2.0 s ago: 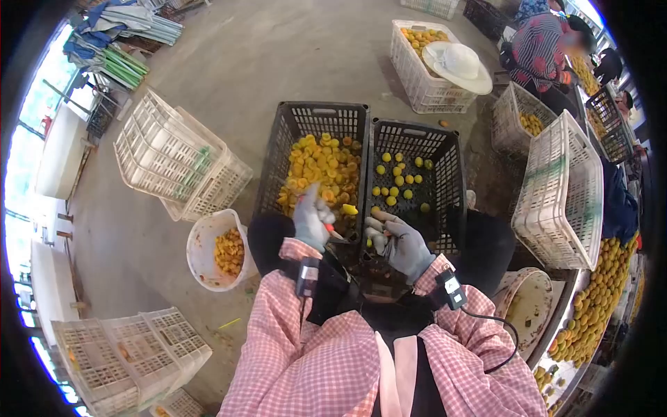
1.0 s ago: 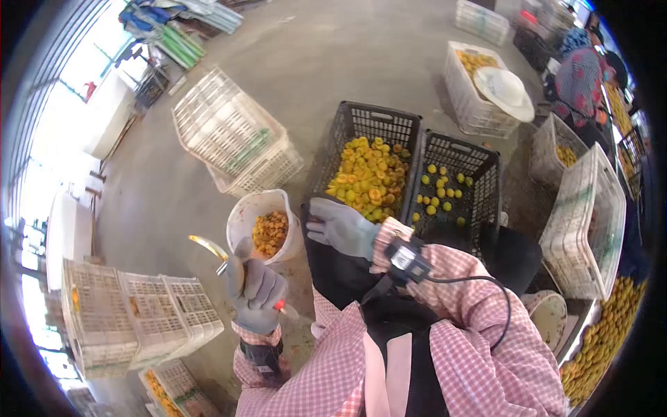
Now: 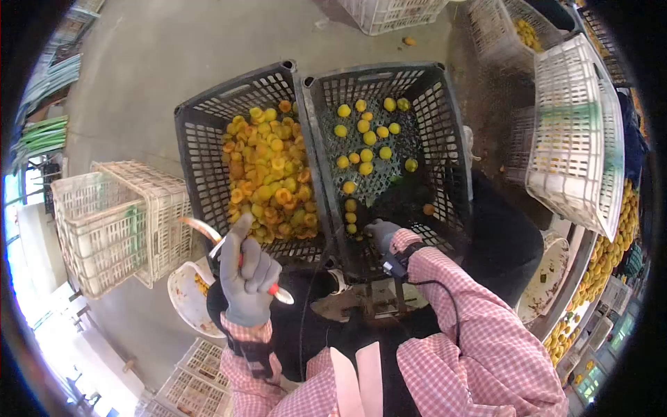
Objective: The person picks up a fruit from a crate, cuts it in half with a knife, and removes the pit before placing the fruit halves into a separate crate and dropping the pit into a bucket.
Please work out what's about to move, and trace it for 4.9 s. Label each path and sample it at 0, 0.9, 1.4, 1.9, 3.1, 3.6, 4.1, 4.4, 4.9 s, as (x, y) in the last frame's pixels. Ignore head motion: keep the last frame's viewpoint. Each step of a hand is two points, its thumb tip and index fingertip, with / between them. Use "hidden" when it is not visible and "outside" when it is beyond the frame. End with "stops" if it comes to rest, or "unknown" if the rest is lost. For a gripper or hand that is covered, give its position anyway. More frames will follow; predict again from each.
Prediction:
curved knife with red handle: (229, 251) (246, 237) (274, 266) (289, 249) (275, 230) (275, 234) (277, 239) (279, 262) (281, 258)
small yellow apricot: (351, 228) (356, 224) (554, 263) hidden hidden hidden hidden hidden hidden
handful of yellow apricots: hidden hidden hidden hidden (368, 113) (380, 131) (394, 135) (550, 222) hidden
left hand: (228, 237)/(250, 215) (244, 228)/(267, 212) (277, 255)/(305, 237) (295, 235)/(319, 220) (289, 220)/(307, 220) (292, 223)/(308, 229) (294, 232)/(314, 227) (296, 258)/(321, 244) (295, 246)/(319, 231)
right hand: (374, 240)/(366, 233) (356, 226)/(359, 217) (553, 267)/(556, 255) (444, 159)/(440, 146) (373, 119)/(370, 111) (379, 135)/(376, 125) (406, 130)/(395, 120) (563, 205)/(556, 208) (565, 213)/(565, 205)

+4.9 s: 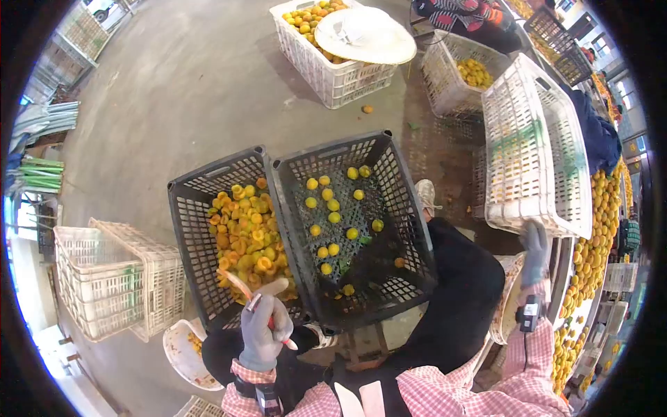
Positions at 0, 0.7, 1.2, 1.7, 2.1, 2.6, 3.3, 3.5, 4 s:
curved knife with red handle: (256, 304) (249, 292) (250, 310) (256, 310) (241, 301) (250, 291) (253, 293) (253, 301) (254, 304)
small yellow apricot: (324, 180) (325, 181) (459, 198) hidden hidden hidden hidden hidden hidden
round yellow apricot: (312, 183) (312, 183) (312, 183) (312, 183) (312, 183) (323, 202) (327, 226) stops
left hand: (266, 295)/(284, 284) (259, 284)/(274, 284) (263, 308)/(280, 296) (267, 302)/(284, 290) (255, 296)/(269, 284) (265, 285)/(278, 282) (264, 287)/(281, 287) (265, 294)/(282, 295) (265, 299)/(282, 297)
right hand: (526, 233)/(524, 226) (333, 190)/(327, 180) (450, 211)/(447, 193) (528, 259)/(529, 254) (326, 208)/(320, 193) (336, 227)/(326, 217) (365, 224)/(367, 211) (384, 251)/(389, 239) (370, 255)/(372, 247)

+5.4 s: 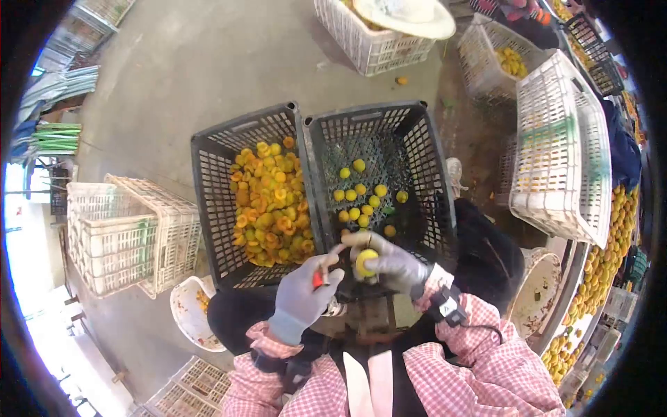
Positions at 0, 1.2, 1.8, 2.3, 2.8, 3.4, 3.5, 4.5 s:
curved knife with red handle: (319, 275) (396, 374) (380, 368) (379, 360) (386, 348) (385, 359) (347, 351) (387, 402)
yellow-green apricot: (366, 263) (411, 378) (406, 378) (398, 373) (397, 362) (395, 349) (437, 340) outside
left hand: (336, 277)/(331, 259) (392, 379)/(389, 369) (397, 379)/(380, 364) (396, 380)/(394, 332) (398, 365)/(404, 326) (400, 373)/(394, 328) (376, 364)/(363, 318) (389, 401)/(394, 391)
right hand: (369, 257)/(349, 241) (395, 395)/(398, 370) (392, 390)/(402, 370) (396, 380)/(400, 367) (386, 364)/(392, 345) (388, 361)/(386, 339) (423, 358)/(424, 333) outside

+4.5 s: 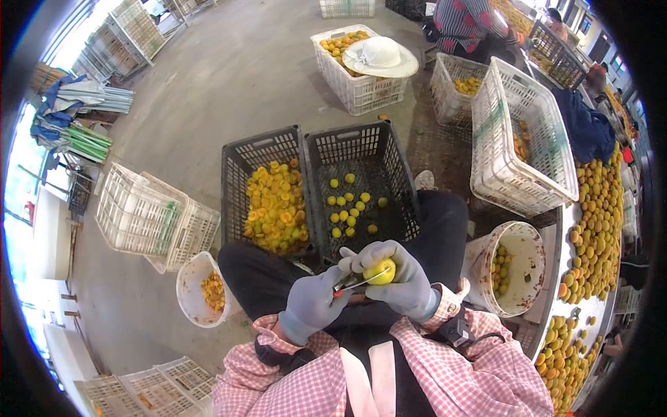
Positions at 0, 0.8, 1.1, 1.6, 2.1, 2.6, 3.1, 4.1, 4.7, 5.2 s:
curved knife with red handle: (345, 286) (353, 279) (331, 267) (347, 276) (352, 286) (354, 268) (352, 263) (356, 254) (352, 219) hidden
yellow-green apricot: (379, 271) (381, 267) (396, 231) (390, 252) (385, 270) (378, 251) (371, 243) (375, 259) (384, 247) (383, 273)
left hand: (349, 290)/(349, 266) (356, 282)/(354, 259) (348, 272)/(344, 262) (359, 281)/(361, 259) (353, 290)/(350, 269) (367, 280)/(363, 261) (364, 271)/(362, 259) (375, 270)/(365, 238) (361, 229)/(334, 205) (398, 285)/(381, 255)
right hand: (368, 295)/(371, 262) (363, 289)/(369, 264) (389, 254)/(388, 209) (375, 275)/(382, 236) (373, 297)/(375, 261) (369, 263)/(363, 234) (372, 254)/(360, 230) (388, 231)/(362, 247) (392, 226)/(377, 241) (372, 255)/(360, 240)

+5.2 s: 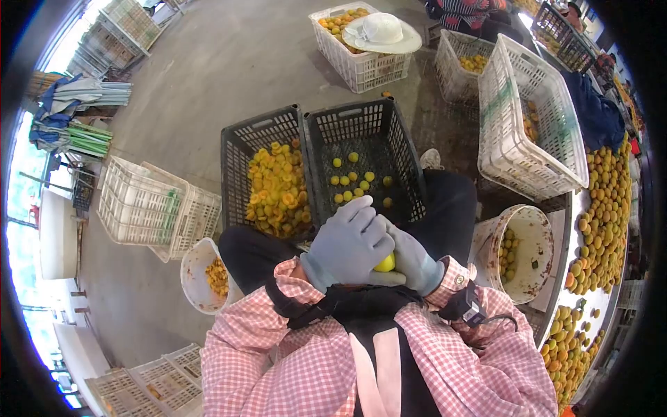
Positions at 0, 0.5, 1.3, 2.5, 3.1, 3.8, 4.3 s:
yellow-green apricot: (384, 262) (382, 240) (392, 255) (391, 220) (364, 208) hidden hidden
yellow apricot half: hidden hidden hidden (385, 228) (257, 185) hidden hidden
left hand: (400, 275)/(382, 242) (401, 243)/(370, 232) (404, 276)/(376, 237) (375, 202)/(384, 222) (236, 200)/(268, 197) (272, 185)/(289, 186) (309, 187)/(316, 186)
right hand: (372, 242)/(360, 225) (385, 213)/(369, 219) (393, 219)/(372, 219) (405, 187)/(396, 206) (368, 191)/(356, 195) (377, 225)/(379, 226) (360, 198)/(365, 201)

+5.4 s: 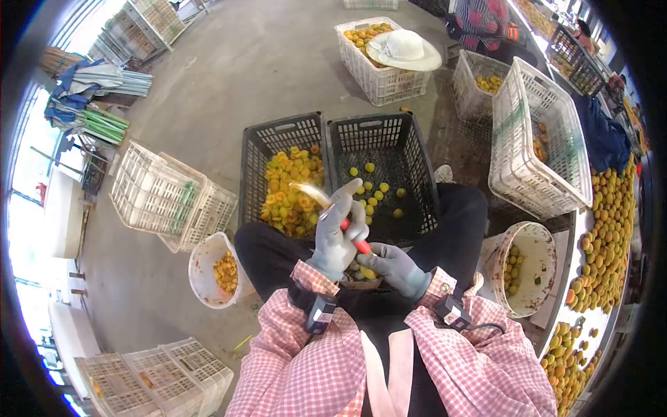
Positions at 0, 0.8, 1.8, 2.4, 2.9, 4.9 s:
curved knife with red handle: (336, 217) (314, 232) (310, 245) (325, 249) (271, 227) (293, 208)
yellow-green apricot: (368, 271) (373, 268) (375, 279) (390, 307) (363, 237) hidden
left hand: (337, 193)/(355, 180) (336, 217)/(356, 217) (321, 234)/(351, 236) (324, 233)/(356, 240) (253, 202)/(270, 200) (295, 194)/(308, 197)
right hand: (362, 255)/(352, 256) (366, 280)/(363, 249) (355, 289)/(358, 244) (360, 300)/(364, 268) (368, 213)/(350, 218) (394, 210)/(398, 209)

